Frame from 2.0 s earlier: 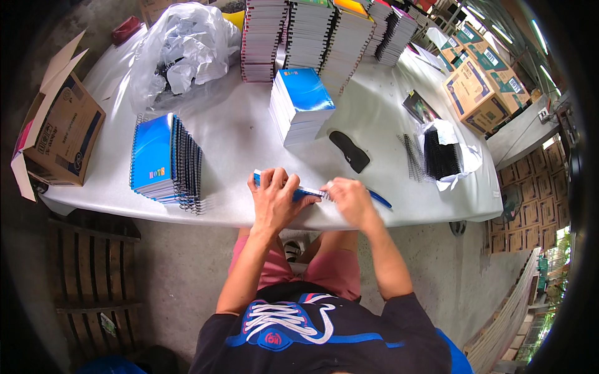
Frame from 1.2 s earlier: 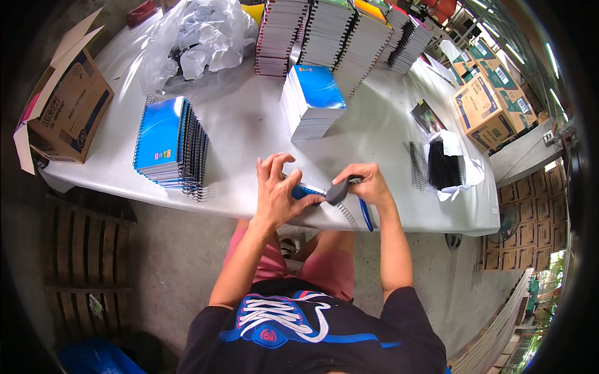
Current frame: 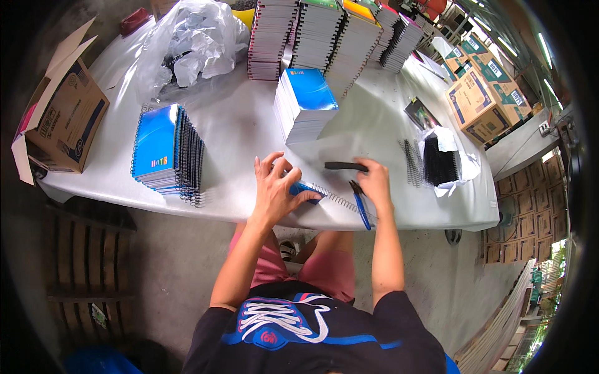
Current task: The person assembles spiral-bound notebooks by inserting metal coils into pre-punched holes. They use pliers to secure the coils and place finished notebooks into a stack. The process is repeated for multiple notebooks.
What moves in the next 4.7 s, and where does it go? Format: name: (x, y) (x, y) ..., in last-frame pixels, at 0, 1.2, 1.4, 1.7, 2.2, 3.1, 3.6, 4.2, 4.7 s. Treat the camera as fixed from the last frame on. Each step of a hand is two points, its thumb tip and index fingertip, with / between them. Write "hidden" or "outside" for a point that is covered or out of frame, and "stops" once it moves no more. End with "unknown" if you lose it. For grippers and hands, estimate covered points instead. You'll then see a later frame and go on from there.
black rubber pad: (346, 166) (361, 171) (361, 171) (361, 171) (361, 171) (347, 197) (318, 197) (317, 171) (344, 156)
blue-handled pliers: (360, 200) (337, 198) (334, 199) (334, 200) (393, 181) stops
black spiral coil: (335, 198) (328, 182) (327, 182) (326, 181) (350, 199) (345, 211) (337, 214) (320, 199) (316, 173)
left hand: (317, 197)/(298, 179) (313, 187)/(314, 178) (312, 188)/(314, 178) (316, 187)/(315, 175) (317, 192)/(316, 181) (321, 204)/(303, 187) (318, 204)/(296, 178) (318, 206)/(285, 165) (293, 176)/(280, 162)
right hand: (356, 171)/(358, 158) (332, 213)/(342, 186) (329, 212)/(340, 188) (325, 206)/(340, 197) (385, 185)/(401, 171) (334, 196)/(331, 189) (329, 189)/(324, 182) (314, 178)/(310, 172) (379, 191)/(395, 176)

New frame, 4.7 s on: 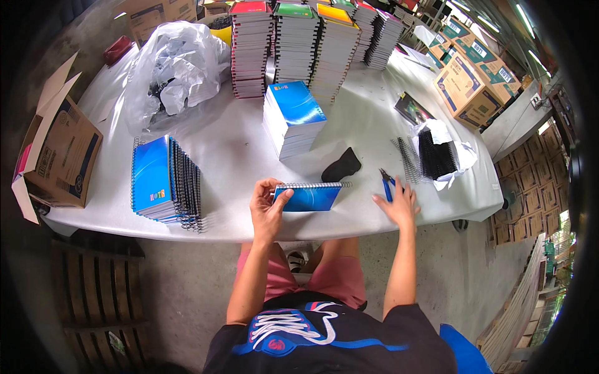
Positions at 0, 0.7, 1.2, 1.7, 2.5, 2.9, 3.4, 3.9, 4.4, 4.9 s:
blue-handled pliers: (387, 184) (322, 217) (307, 229) (382, 205) stops
blue notebook: (308, 197) (295, 191) (294, 187) (277, 182) (145, 158) (158, 175) (150, 172) stops
blue notebook: (297, 103) (297, 103) (297, 103) (297, 103) (297, 103) (297, 103) (300, 103) (310, 123) (312, 202) (297, 203)
black spiral coil: (314, 185) (304, 183) (305, 173) (272, 162) (173, 176) (139, 182) (132, 178) stops
black spiral coil: hidden hidden hidden hidden hidden hidden hidden hidden (404, 148) (403, 126)
left hand: (291, 190)/(276, 179) (294, 197)/(235, 173) (287, 199)/(240, 183) (236, 192)/(228, 175) (135, 214)/(120, 203) (172, 203)/(143, 186) (158, 203)/(134, 189) (281, 224)/(265, 203) (330, 218)/(315, 192) (327, 209)/(309, 200)
right hand: (379, 194)/(394, 176) (318, 235)/(318, 202) (322, 235)/(299, 218) (337, 203)/(346, 173) (123, 150)/(101, 149) (203, 102)/(190, 76) (305, 103)/(319, 99) (316, 132)/(328, 117) (389, 160)/(398, 145) (414, 142)/(407, 124)

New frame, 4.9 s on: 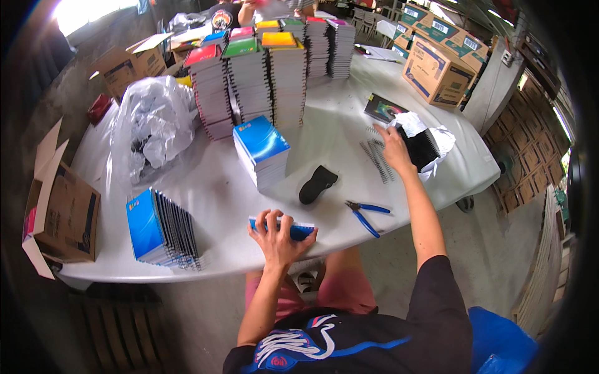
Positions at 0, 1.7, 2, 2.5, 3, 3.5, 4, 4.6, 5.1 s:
black rubber pad: (317, 184) (317, 184) (317, 184) (312, 190) (302, 223) (300, 213) (291, 207) (280, 234) (302, 187)
blue notebook: (283, 228) (283, 229) (283, 227) (272, 229) (272, 233) (277, 233) (290, 234) (295, 241) (292, 227)
black spiral coil: (373, 130) (316, 222) (316, 221) (313, 225) (329, 238) (312, 238) (303, 230) (305, 236) (297, 220)
left hand: (313, 229)/(292, 223) (312, 228)/(289, 223) (307, 225)/(289, 220) (299, 231)/(278, 223) (300, 239)/(277, 230) (297, 237)/(269, 228) (299, 236)/(270, 221) (302, 240)/(262, 219) (282, 227)/(261, 220)
right hand: (388, 142)/(378, 127) (314, 227)/(313, 218) (308, 225)/(310, 219) (321, 194)/(312, 187) (310, 220)/(300, 220) (310, 214)/(296, 213) (303, 213)/(286, 211) (293, 222)/(278, 216) (323, 198)/(319, 177)

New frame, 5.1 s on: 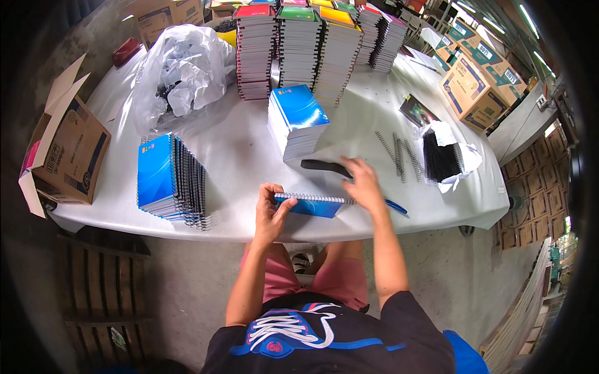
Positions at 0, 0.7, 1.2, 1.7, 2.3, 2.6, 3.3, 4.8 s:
blue-handled pliers: (393, 206) (342, 222) (321, 219) (316, 212) (311, 234) (335, 211) (375, 202) (375, 202)
blue notebook: (309, 205) (307, 204) (308, 200) (299, 196) (296, 182) (279, 185) (153, 159) (153, 172)
blue notebook: (300, 107) (300, 107) (300, 107) (300, 107) (300, 107) (300, 107) (300, 107) (280, 199)
black spiral coil: (315, 198) (309, 192) (309, 185) (305, 184) (306, 176) (283, 169) (130, 165) (135, 176)
left hand: (298, 202)/(279, 191) (291, 195)/(267, 176) (290, 194)/(238, 177) (293, 195)/(242, 175) (285, 201)/(263, 188) (262, 191)/(206, 184) (205, 256)/(202, 256) (317, 205)/(310, 179)
right hand: (344, 182)/(344, 160) (336, 226)/(341, 205) (312, 226)/(316, 201) (309, 221)/(314, 196) (315, 229)/(302, 219) (331, 220)/(339, 201) (164, 132)/(169, 111) (306, 208)/(305, 193)

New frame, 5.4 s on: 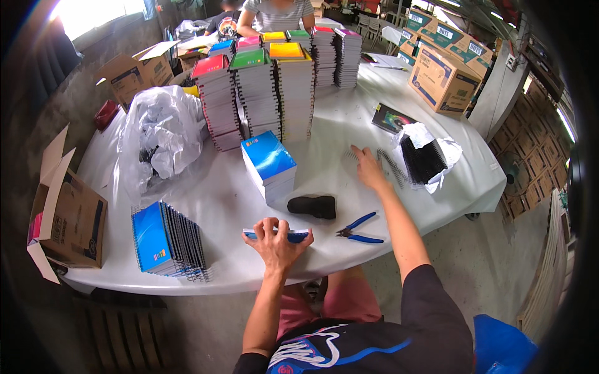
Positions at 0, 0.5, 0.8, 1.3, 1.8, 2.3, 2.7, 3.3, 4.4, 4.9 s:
black rubber pad: (312, 207) (312, 207) (312, 207) (312, 207) (312, 207) (317, 245) (314, 258) (304, 234) (330, 207) (330, 207)
blue-handled pliers: (356, 231) (356, 231) (356, 231) (356, 231) (356, 231) (356, 231) (356, 231) (356, 231) (357, 234) (308, 256)
blue notebook: (278, 236) (284, 239) (285, 238) (285, 236) (286, 237) (285, 245) (292, 249) (299, 250) (299, 241) (281, 235)
black spiral coil: (358, 157) (323, 230) (322, 234) (301, 239) (307, 240) (329, 255) (334, 260) (328, 250) (296, 231) (288, 223)
left hand: (308, 233)/(286, 229) (314, 238)/(292, 233) (315, 239)/(293, 233) (312, 239)/(292, 229) (314, 240)/(290, 230) (314, 251)/(288, 241) (312, 254)/(286, 243) (308, 252)/(267, 230) (284, 238)/(267, 228) (285, 242)/(246, 229)
right hand: (361, 163)/(355, 147) (321, 233)/(317, 226) (322, 236)/(318, 229) (312, 241)/(313, 230) (316, 223)/(314, 224) (330, 236)/(322, 231) (318, 243)/(308, 239) (314, 235)/(300, 231) (356, 238)/(356, 216) (308, 267)/(304, 245)

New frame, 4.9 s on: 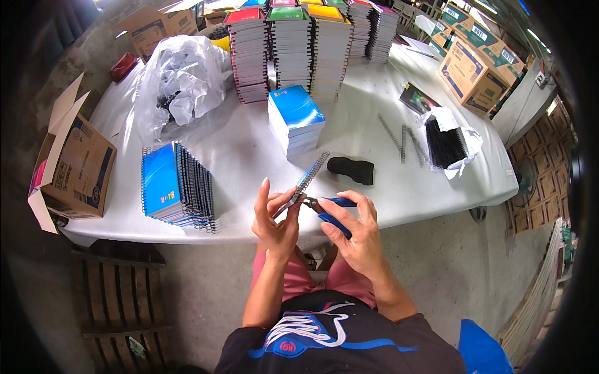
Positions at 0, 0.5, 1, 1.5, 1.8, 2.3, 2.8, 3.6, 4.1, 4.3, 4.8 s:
blue-handled pliers: (328, 211) (319, 219) (390, 198) stops
blue notebook: (299, 189) (297, 188) (284, 194) (165, 147) (144, 174) (163, 175) stops
blue notebook: (297, 107) (297, 107) (297, 107) (297, 107) (297, 107) (297, 107) (295, 107) (307, 188) (312, 193) (297, 199) (298, 199)
black spiral coil: (313, 172) (309, 170) (282, 177) (153, 159) (148, 170) (142, 184) stops
black spiral coil: (390, 134) (390, 134) (390, 134) (390, 134) (390, 134) (390, 134) (390, 134) (390, 134) (377, 127) (378, 109) (363, 150)
left hand: (301, 198)/(263, 178) (298, 197)/(263, 184) (241, 202)/(219, 189) (141, 233)/(109, 234) (165, 218)/(134, 212) (174, 205)/(154, 199) (143, 225)/(126, 220) (318, 196)/(318, 174) (339, 200)/(318, 188) (328, 200)/(307, 195) (329, 200)/(308, 198)
right hand: (324, 226)/(323, 202) (330, 224)/(318, 211) (328, 194)/(332, 166) (170, 100)/(164, 83) (144, 187)/(118, 190) (183, 147)/(182, 132) (288, 95)/(307, 76) (326, 188)/(331, 175) (378, 128)/(381, 113) (376, 119)/(372, 100) (395, 142)/(396, 131)

